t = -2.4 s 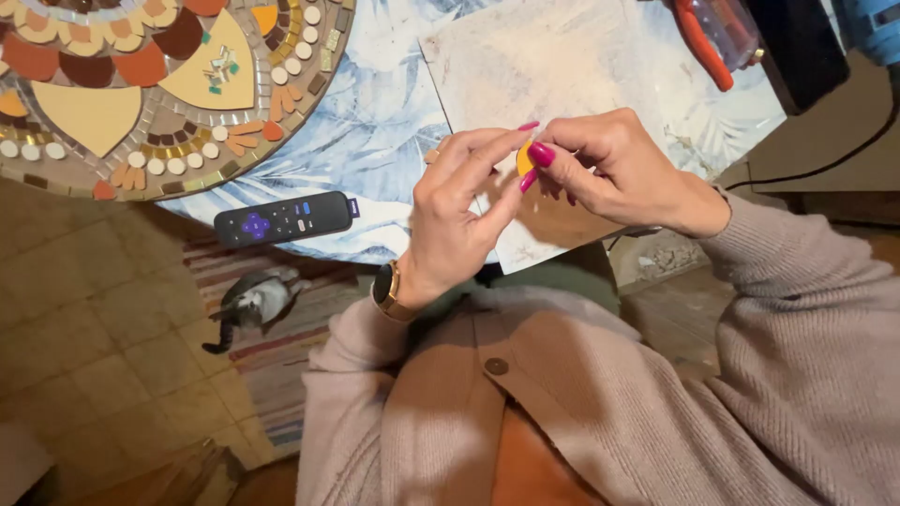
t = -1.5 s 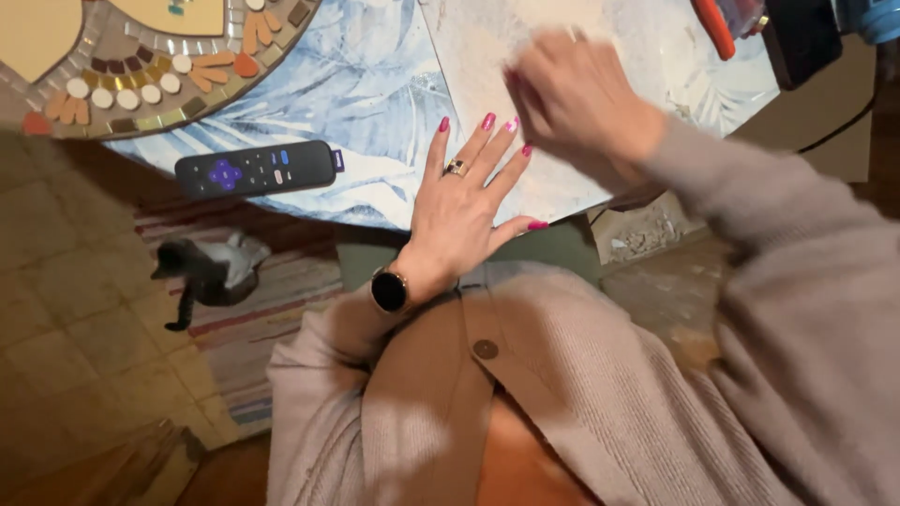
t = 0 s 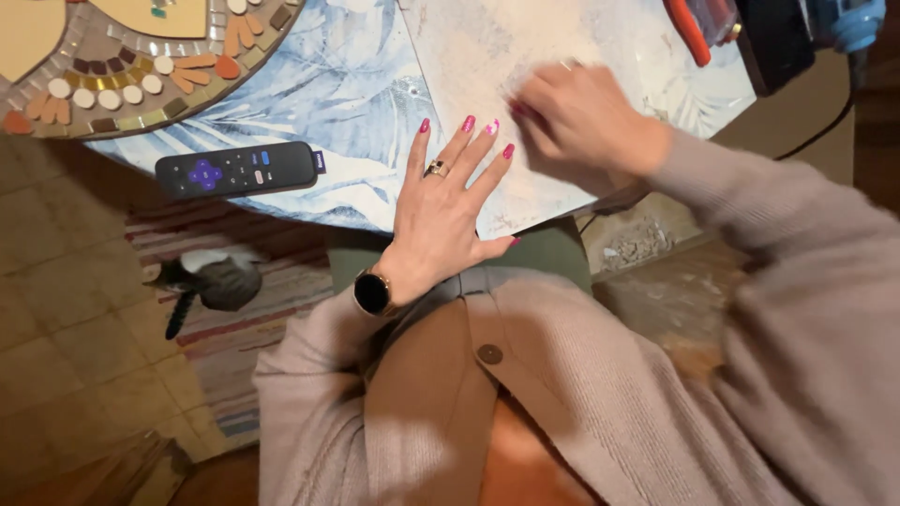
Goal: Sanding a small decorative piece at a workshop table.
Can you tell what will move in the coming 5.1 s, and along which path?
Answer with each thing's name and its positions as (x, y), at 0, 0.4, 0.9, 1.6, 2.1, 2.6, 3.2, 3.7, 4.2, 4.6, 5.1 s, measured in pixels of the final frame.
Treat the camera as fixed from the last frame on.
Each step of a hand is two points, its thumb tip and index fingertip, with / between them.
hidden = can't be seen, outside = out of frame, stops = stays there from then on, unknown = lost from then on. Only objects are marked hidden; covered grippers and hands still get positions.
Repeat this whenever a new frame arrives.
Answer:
orange fan-shaped mosaic tile: hidden hidden (590, 117) (565, 138) hidden hidden hidden (586, 131) (545, 149) (518, 152) (437, 137)
left hand: (508, 238)/(510, 148) (502, 239)/(506, 151) (511, 239)/(514, 152) (505, 235)/(511, 148) (502, 237)/(506, 149) (503, 237)/(503, 153) (500, 237)/(499, 153) (534, 237)/(510, 135) (538, 210)/(555, 128) (511, 223)/(528, 144) (416, 215)/(412, 127)
right hand: (522, 110)/(529, 104) (554, 122)/(558, 124) (605, 122)/(609, 142) (581, 134)/(594, 142) (523, 95)/(530, 94) (472, 40)/(489, 47) (484, 64)/(510, 69) (607, 137)/(616, 131) (571, 158)/(566, 166) (548, 151)/(571, 153) (480, 94)/(468, 82)

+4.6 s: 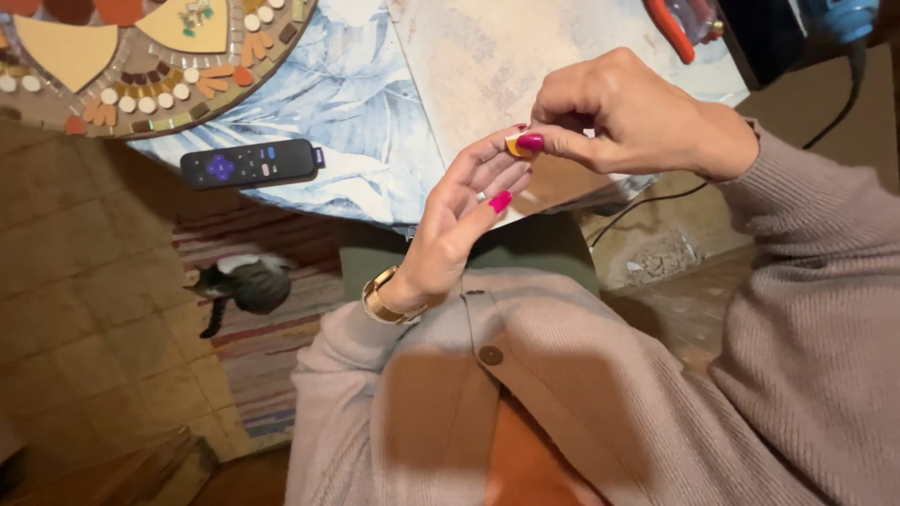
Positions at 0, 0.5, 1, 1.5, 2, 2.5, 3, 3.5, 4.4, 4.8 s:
orange fan-shaped mosaic tile: (515, 146) (455, 133) (370, 127) (338, 120) (312, 98) (286, 75) (261, 53) stops
left hand: (503, 207)/(518, 133) (414, 200)/(411, 118) (307, 190)/(271, 108) (255, 182)/(228, 112) (229, 221)/(145, 159) (211, 212)/(182, 185) (213, 211)/(196, 196) (216, 216)/(201, 200) (217, 216)/(206, 204) (198, 224)/(192, 214)
right hand: (538, 139)/(560, 141) (473, 88)/(461, 76) (307, 129)/(281, 69) (253, 127)/(204, 89) (217, 54)/(187, 31) (204, 55)/(188, 39) outside (237, 38)/(228, 38) (247, 29)/(227, 24) (188, 77)/(162, 69)

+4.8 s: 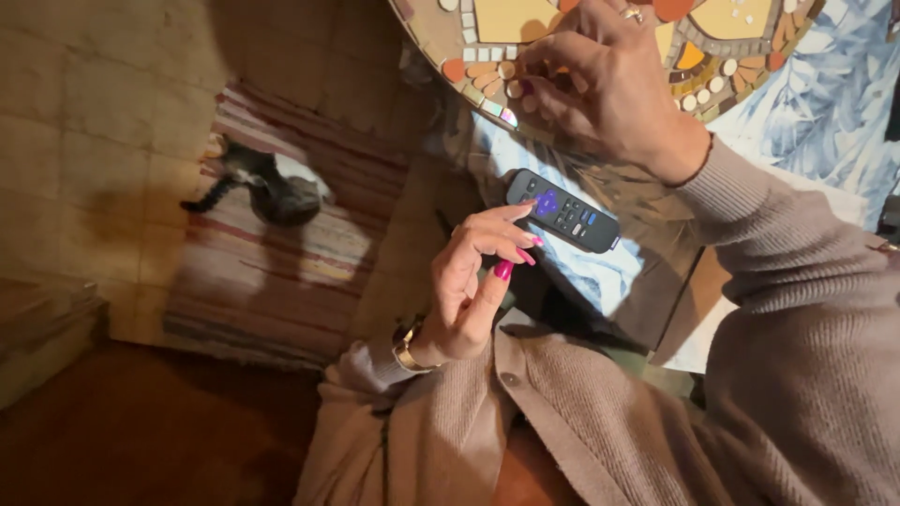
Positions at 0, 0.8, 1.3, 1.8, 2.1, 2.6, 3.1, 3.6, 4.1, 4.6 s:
small round white mosaic tile: (506, 69) (506, 69) (506, 69) (506, 69) (506, 69) (506, 69) (499, 73) (498, 81) (644, 214) (826, 380)
left hand: (512, 272)/(521, 264) (494, 273)/(501, 265) (495, 272)/(501, 266) (492, 274)/(498, 268) (491, 273)/(497, 268) (494, 274)/(499, 269) (490, 273)/(498, 269) (489, 269)/(497, 265) (523, 266)/(519, 238) (735, 321)/(770, 314)
right hand: (540, 81)/(530, 59) (521, 92)/(507, 64) (517, 83)/(512, 64) (519, 78)/(507, 59) (531, 87)/(508, 53) (533, 87)/(513, 57) (525, 80)/(510, 61) (514, 81)/(515, 66) (553, 135)/(567, 124) (747, 309)/(760, 283)

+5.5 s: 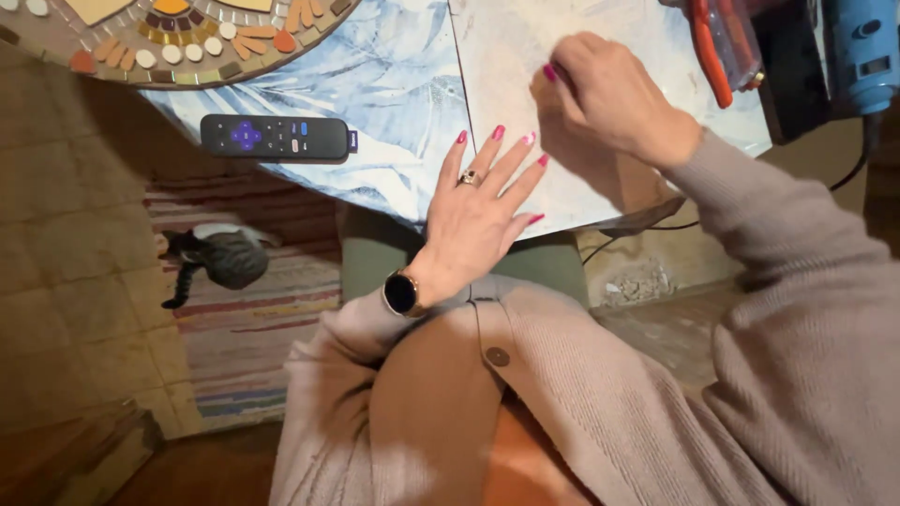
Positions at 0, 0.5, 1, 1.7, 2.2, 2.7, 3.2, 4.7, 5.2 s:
left hand: (534, 215)/(539, 154) (531, 236)/(537, 161) (530, 236)/(536, 160) (530, 237)/(535, 161) (536, 243)/(535, 152) (536, 243)/(536, 161) (530, 241)/(534, 164) stops
right hand: (555, 72)/(560, 70) (558, 137)/(564, 135) unknown

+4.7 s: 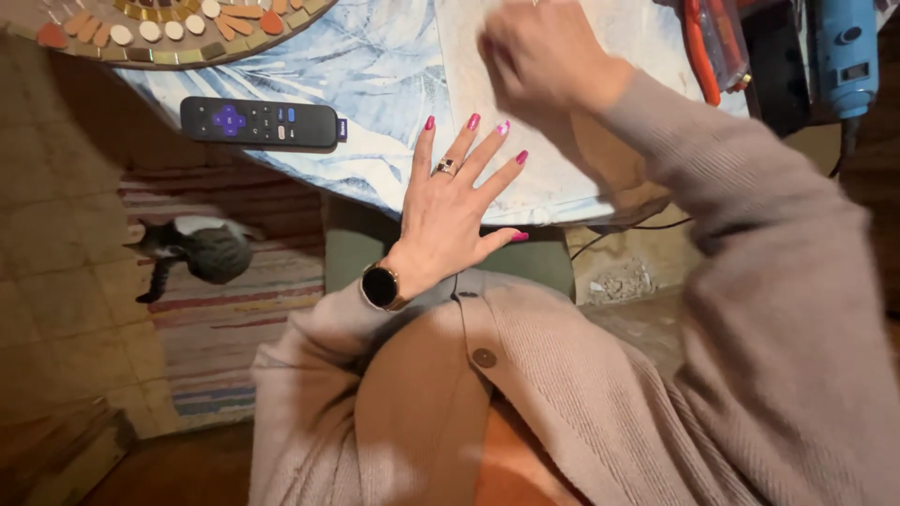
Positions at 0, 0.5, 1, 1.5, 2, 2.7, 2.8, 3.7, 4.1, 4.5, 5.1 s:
left hand: (515, 230)/(520, 154) (512, 228)/(518, 154) (515, 226)/(517, 151) (528, 171)/(546, 125) (526, 167)/(536, 136) (513, 217)/(500, 154) (514, 220)/(500, 154) (513, 228)/(503, 153) (513, 228)/(503, 154) (511, 233)/(502, 157) (524, 177)/(534, 122)
right hand: (491, 47)/(501, 49) (493, 67)/(506, 76) (596, 138)/(600, 130) (550, 144)/(557, 162) (545, 149)/(547, 173) (477, 55)/(499, 68) unknown

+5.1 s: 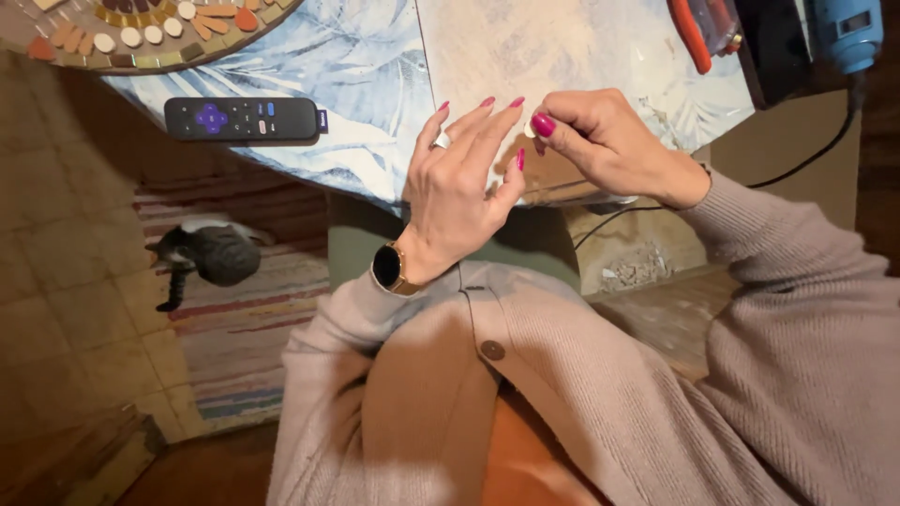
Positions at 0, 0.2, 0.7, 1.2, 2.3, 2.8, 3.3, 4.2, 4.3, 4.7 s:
left hand: (510, 164)/(516, 107) (506, 166)/(510, 110) (503, 198)/(493, 141) (506, 199)/(493, 141) (514, 210)/(496, 146) (522, 199)/(499, 138) (516, 152)/(530, 109) (510, 147)/(515, 123) (511, 149)/(516, 123) (510, 196)/(503, 135)
right hand: (535, 129)/(541, 151) (535, 129)/(541, 149) (482, 39)/(488, 36) (461, 22)/(468, 29) (483, 60)/(497, 68) (584, 114)/(589, 115) (540, 130)/(551, 146) (529, 133)/(535, 156) (527, 135)/(534, 157) (559, 125)/(558, 123)

